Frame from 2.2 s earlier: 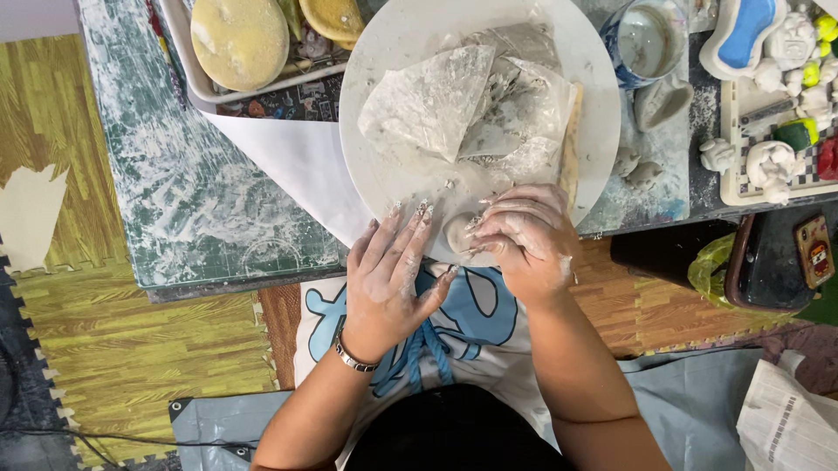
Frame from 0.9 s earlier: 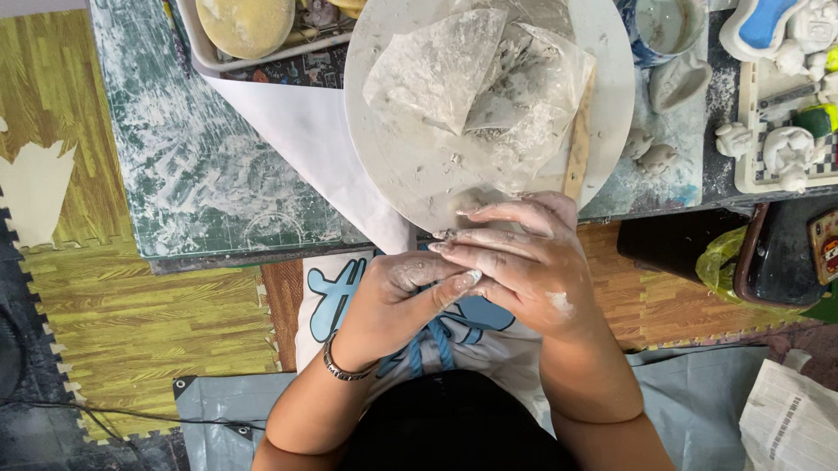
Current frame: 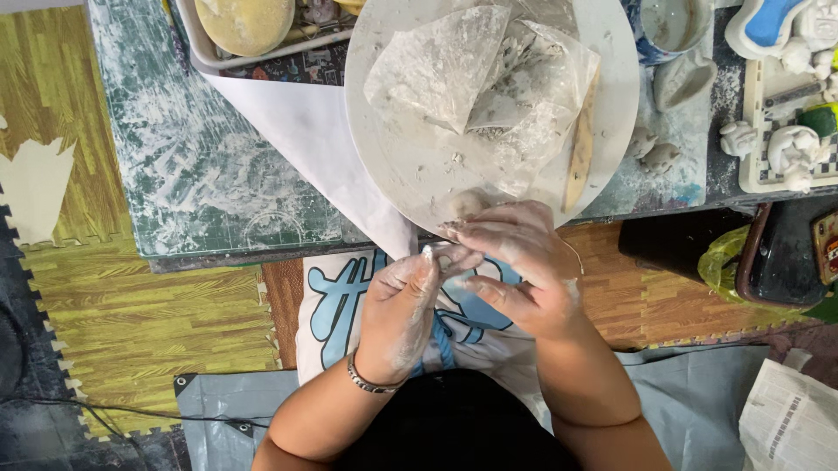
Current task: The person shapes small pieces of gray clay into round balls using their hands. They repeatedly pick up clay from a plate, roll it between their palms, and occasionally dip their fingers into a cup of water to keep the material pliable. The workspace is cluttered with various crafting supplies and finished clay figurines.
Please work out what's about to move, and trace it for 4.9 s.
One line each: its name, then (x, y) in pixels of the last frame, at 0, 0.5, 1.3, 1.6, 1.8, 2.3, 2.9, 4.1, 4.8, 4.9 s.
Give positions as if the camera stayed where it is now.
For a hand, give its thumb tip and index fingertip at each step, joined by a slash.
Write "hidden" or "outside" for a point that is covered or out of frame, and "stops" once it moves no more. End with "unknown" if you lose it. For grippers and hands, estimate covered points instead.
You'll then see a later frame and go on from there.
left hand: (428, 265)/(459, 255) (426, 281)/(461, 243) (433, 285)/(464, 247) (433, 280)/(462, 244) (426, 269)/(453, 241) (442, 268)/(453, 261) (429, 256)/(464, 248) (412, 301)/(463, 264) (420, 319)/(469, 273) (394, 308)/(456, 249)
right hand: (463, 284)/(465, 234) (458, 282)/(493, 189) (466, 284)/(493, 197) (469, 277)/(491, 210) (501, 254)/(511, 240) (551, 172)/(560, 149) (538, 193)/(543, 164) (455, 271)/(455, 248) (484, 322)/(483, 295) (495, 342)/(490, 312)

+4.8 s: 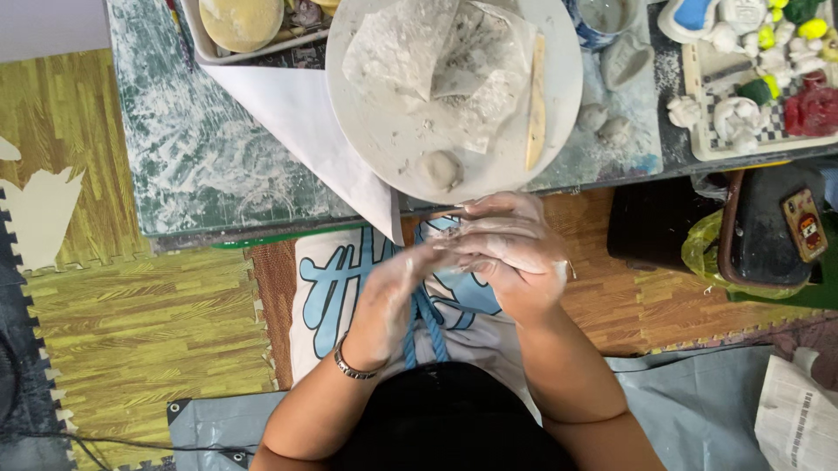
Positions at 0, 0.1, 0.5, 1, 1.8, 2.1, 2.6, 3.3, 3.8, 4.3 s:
left hand: (402, 267)/(448, 240) (377, 252)/(433, 214) (342, 345)/(401, 190) (323, 285)/(413, 187) (339, 271)/(419, 186) (311, 270)/(390, 178) (313, 270)/(370, 170) (467, 372)/(454, 222) (418, 335)/(474, 216) (503, 284)/(507, 234)
right hand: (456, 261)/(454, 238) (465, 273)/(459, 247) (409, 330)/(418, 254) (410, 319)/(420, 262) (450, 276)/(459, 214) (424, 333)/(409, 279) (422, 366)/(397, 293) (493, 264)/(506, 168) (527, 293)/(580, 193) (634, 196)/(629, 118)

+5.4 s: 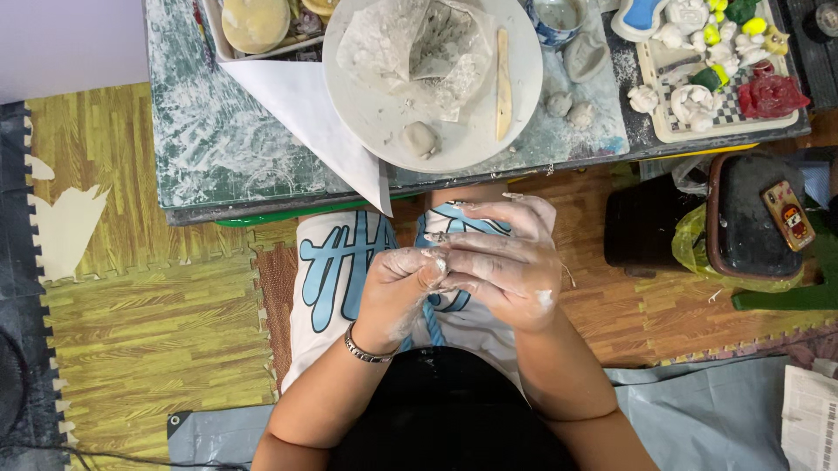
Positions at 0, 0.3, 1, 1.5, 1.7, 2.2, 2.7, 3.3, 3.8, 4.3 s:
left hand: (439, 269)/(452, 270) (447, 288)/(456, 283) (434, 280)/(447, 277) (424, 259)/(450, 270) (427, 253)/(450, 266) (428, 256)/(447, 259) (443, 265)/(445, 255) (433, 254)/(434, 251) (415, 257)/(445, 253) (386, 239)/(449, 241)
right hand: (439, 286)/(443, 252) (447, 298)/(441, 268) (432, 289)/(439, 261) (444, 266)/(453, 255) (447, 258)/(455, 250) (429, 279)/(438, 240) (444, 275)/(455, 221) (432, 289)/(443, 234) (438, 276)/(437, 234) (447, 252)/(454, 223)

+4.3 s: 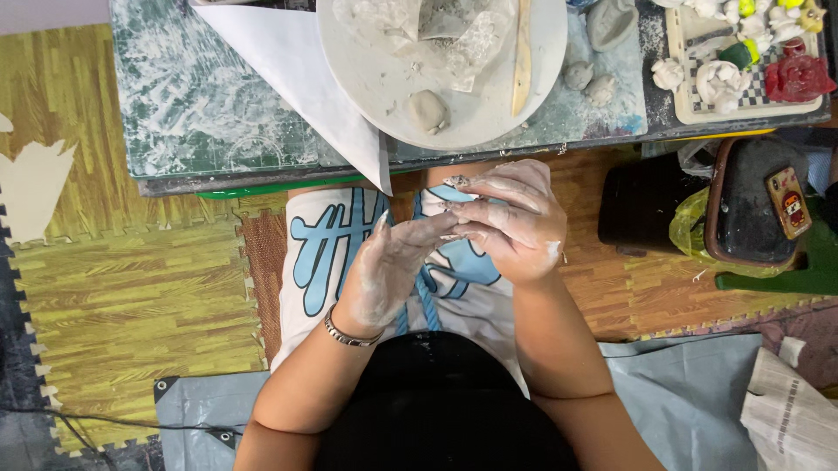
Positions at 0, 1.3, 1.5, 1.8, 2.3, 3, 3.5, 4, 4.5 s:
gray clay ball: (427, 110) (427, 134) (428, 137) (431, 139) (438, 141) (439, 149) (441, 158) (451, 159) (448, 157)
round white turntable plate: (443, 29) (437, 43) (437, 46) (438, 49) (448, 51) stops
left hand: (380, 218)/(449, 221) (421, 217)/(392, 165) (419, 215)/(392, 166) (418, 215)/(394, 165) (422, 218)/(400, 165) (440, 221)/(397, 151) (440, 241)/(406, 162) (471, 253)/(434, 166) (445, 234)/(400, 143)
right hand: (449, 236)/(459, 205) (440, 174)/(430, 138) (441, 174)/(430, 136) (433, 181)/(437, 138) (450, 226)/(468, 160) (443, 218)/(456, 156) (455, 224)/(508, 142) (451, 223)/(496, 146) (455, 227)/(482, 156)

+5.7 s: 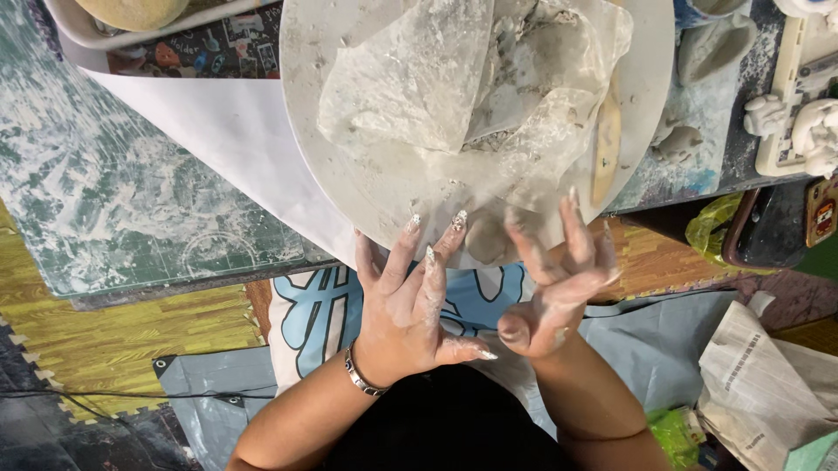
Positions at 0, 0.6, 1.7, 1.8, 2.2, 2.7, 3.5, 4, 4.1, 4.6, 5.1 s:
gray clay ball: (487, 237) (492, 230) (439, 221) stops
round white turntable plate: (477, 79) (481, 73) (486, 62) (489, 69) (490, 72) (489, 70) (494, 79) stops
small pinch of gray clay: hidden hidden hidden hidden hidden hidden hidden (491, 93) (486, 111) (455, 187) (404, 136)
left hand: (494, 354)/(432, 252) (494, 355)/(430, 247) (393, 244)/(314, 145) (394, 241)/(313, 138) (395, 239)/(322, 136) (390, 235)/(321, 135) (397, 238)/(333, 142) (387, 221)/(366, 173) (397, 208)/(384, 177) (449, 175)/(446, 191) (396, 138)/(394, 142)
right hand: (497, 318)/(589, 239) (489, 313)/(525, 237) (531, 101)/(556, 87) (511, 104)/(532, 99) (487, 92)/(492, 77) (480, 96)/(495, 70) (484, 101)/(494, 81) (494, 111)/(501, 91) (495, 133)/(508, 112) (476, 210)/(497, 182) (530, 107)/(537, 83)

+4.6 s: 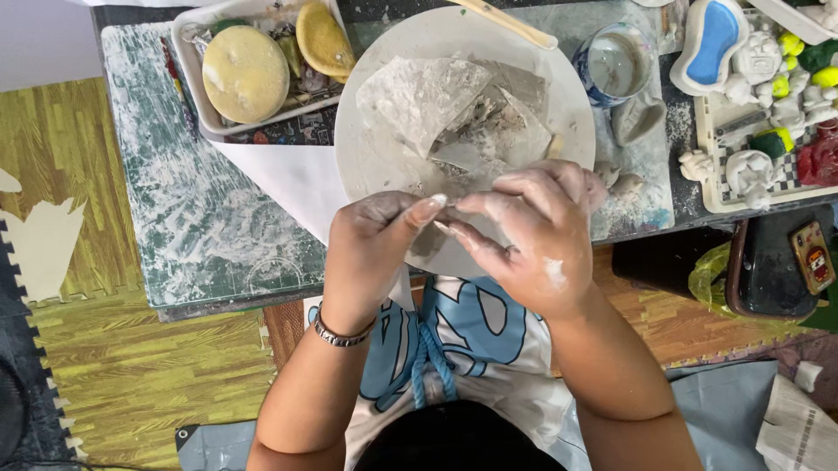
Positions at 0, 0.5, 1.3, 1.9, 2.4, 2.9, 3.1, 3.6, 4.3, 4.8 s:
small pinch of gray clay: (444, 212) (409, 182) (423, 182) hidden hidden hidden hidden hidden hidden hidden
left hand: (440, 203)/(439, 217) (403, 182)/(403, 186) (396, 173)/(432, 185) (367, 204)/(382, 171) (397, 202)/(391, 161) (399, 204)/(391, 163) (400, 205)/(390, 158) (401, 208)/(389, 160) (393, 201)/(391, 161) (401, 219)/(400, 185)
right hand: (461, 228)/(471, 205) (501, 160)/(503, 143) (441, 197)/(439, 163) outside outside outside outside outside (546, 23)/(542, 19) (495, 164)/(498, 157)

